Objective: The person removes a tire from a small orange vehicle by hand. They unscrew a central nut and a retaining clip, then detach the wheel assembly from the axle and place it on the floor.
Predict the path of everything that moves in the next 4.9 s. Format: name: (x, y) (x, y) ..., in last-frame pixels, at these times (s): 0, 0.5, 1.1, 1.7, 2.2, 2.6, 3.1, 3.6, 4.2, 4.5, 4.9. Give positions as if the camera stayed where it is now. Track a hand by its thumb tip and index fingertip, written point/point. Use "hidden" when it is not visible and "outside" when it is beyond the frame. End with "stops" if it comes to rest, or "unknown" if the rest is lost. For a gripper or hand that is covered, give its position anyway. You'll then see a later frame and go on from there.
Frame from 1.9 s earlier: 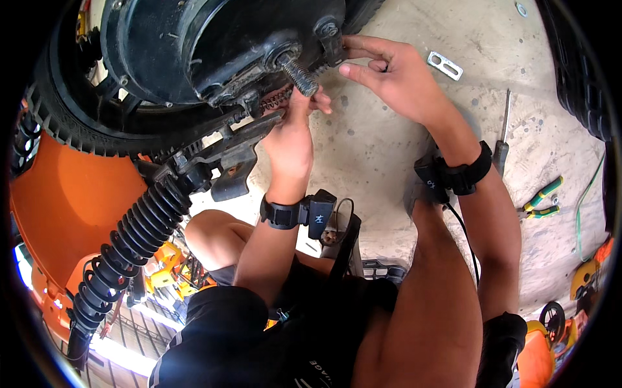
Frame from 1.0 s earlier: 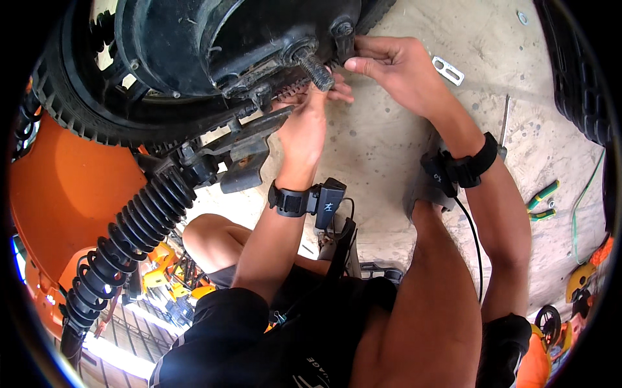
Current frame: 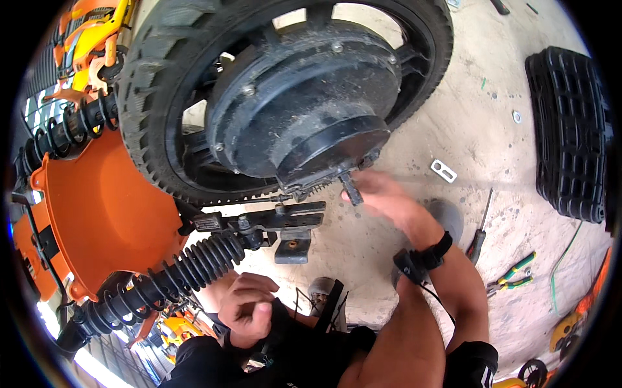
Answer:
black wheel with tire and hub motor: (287, 92) (287, 92) (287, 92) (285, 89) (288, 84) (298, 93) (296, 91) (303, 97) (307, 93) (310, 95) (309, 125)
brake cable with spring and rod: (287, 197) (286, 198) (285, 196) (289, 194) (290, 190) (284, 188) (286, 188) (285, 186) (282, 186) (276, 185) (270, 185)
left hand: (273, 293)/(269, 286) (265, 210)/(271, 187) (267, 207)/(270, 193) (268, 206)/(270, 192) (284, 198)/(287, 187) (286, 194)/(287, 186) (293, 192)/(295, 184) (291, 192)/(296, 181) (288, 196)/(291, 187) (296, 194)/(289, 174) (279, 199)/(295, 167)
right hand: (347, 192)/(350, 175) (317, 190)/(321, 193) (316, 192)/(316, 189) (370, 165)/(374, 148) (376, 163)/(394, 158) (375, 183)/(389, 168) (378, 178)/(388, 163) (365, 183)/(385, 166) (357, 182)/(380, 158) stops

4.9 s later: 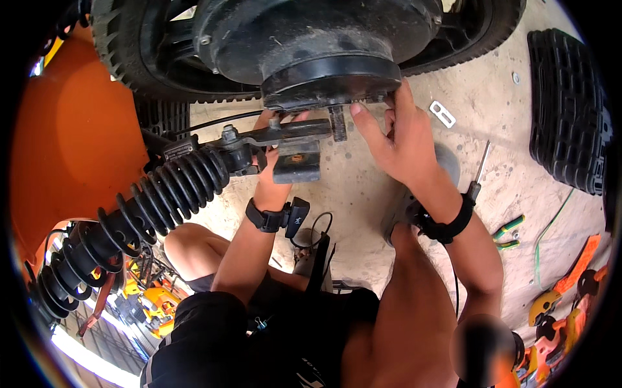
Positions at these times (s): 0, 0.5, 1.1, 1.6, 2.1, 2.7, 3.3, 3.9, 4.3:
black wheel with tire and hub motor: (311, 39) (278, 38) (288, 29) (283, 29) (276, 28) (275, 28) (299, 25) (284, 21) (270, 25)
brake cable with spring and rod: (255, 113) (249, 114) (232, 117) (228, 118) (225, 120) (221, 120) (242, 123) (234, 120) (227, 125)
small black nut: hidden hidden hidden hidden hidden hidden hidden (356, 110) (389, 116)
left hand: (266, 127)/(283, 97) (293, 117)/(279, 106) (284, 129)/(280, 116) (277, 125)/(270, 111) (276, 123)/(255, 110) (275, 127)/(249, 111) (290, 146)/(265, 123) (340, 112)/(336, 105) (333, 113)/(327, 97)
right hand: (363, 110)/(383, 80) (372, 113)/(376, 85) (347, 113)/(356, 106) (334, 114)/(338, 97) (336, 114)/(340, 92) (322, 117)/(322, 97) (338, 115)/(339, 105) (349, 119)/(343, 94) (383, 116)/(371, 100)

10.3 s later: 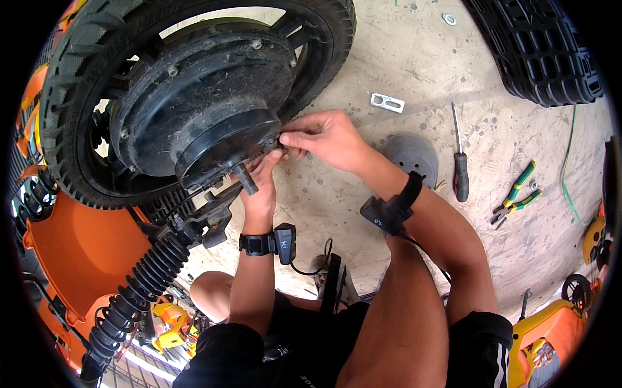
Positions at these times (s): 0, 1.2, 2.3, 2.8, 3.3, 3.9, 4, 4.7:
right hand: (286, 139)/(283, 136) (287, 138)/(285, 138) (294, 130)/(289, 108) (289, 138)/(287, 119) (289, 130)/(289, 114) (288, 134)/(288, 116) (288, 132)/(289, 114) (282, 134)/(290, 135)

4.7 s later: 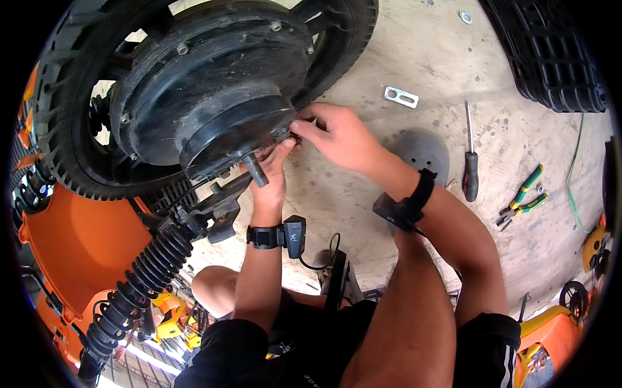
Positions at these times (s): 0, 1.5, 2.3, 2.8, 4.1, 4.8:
small black nut: (293, 131) (303, 116) (301, 113) (302, 117) (300, 122) (288, 134)
left hand: (288, 141)/(282, 127) (306, 129)/(297, 114) (306, 130)/(299, 117) (304, 131)/(297, 120) (296, 135)/(295, 125) (279, 148)/(272, 133)
right hand: (295, 123)/(302, 125) (311, 111)/(318, 114) (309, 108)/(319, 109) (310, 112)/(320, 115) (309, 119)/(315, 121) (296, 133)/(295, 130)

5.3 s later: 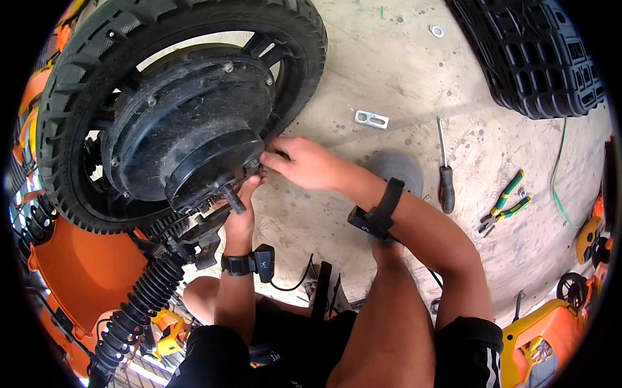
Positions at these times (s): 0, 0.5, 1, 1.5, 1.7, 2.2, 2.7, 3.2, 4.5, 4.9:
black wheel with tire and hub motor: (183, 113) (181, 110) (181, 110) (184, 110) (185, 109) (195, 110) (178, 107) (184, 115) (145, 150) (141, 151)
brake cable with spring and rod: (194, 210) (192, 210) (191, 210) (194, 208) (194, 207) (208, 206) (193, 213) (182, 221) stops
left hand: (255, 177)/(247, 162) (255, 176)/(245, 160) (253, 176)/(244, 161) (251, 178)/(241, 162) (251, 179)/(240, 162) (261, 179)/(252, 166) (267, 173)/(253, 156) (266, 161)/(250, 143) (276, 234)/(268, 217) (265, 229)/(251, 206)
right hand: (268, 162)/(270, 157) (263, 158)/(270, 159) (264, 157)/(269, 159) (261, 154)/(266, 160) (261, 153)/(263, 159) (271, 150)/(277, 152) (237, 47)/outside (232, 80)/outside (206, 117)/(187, 3) (199, 133)/(166, 9)

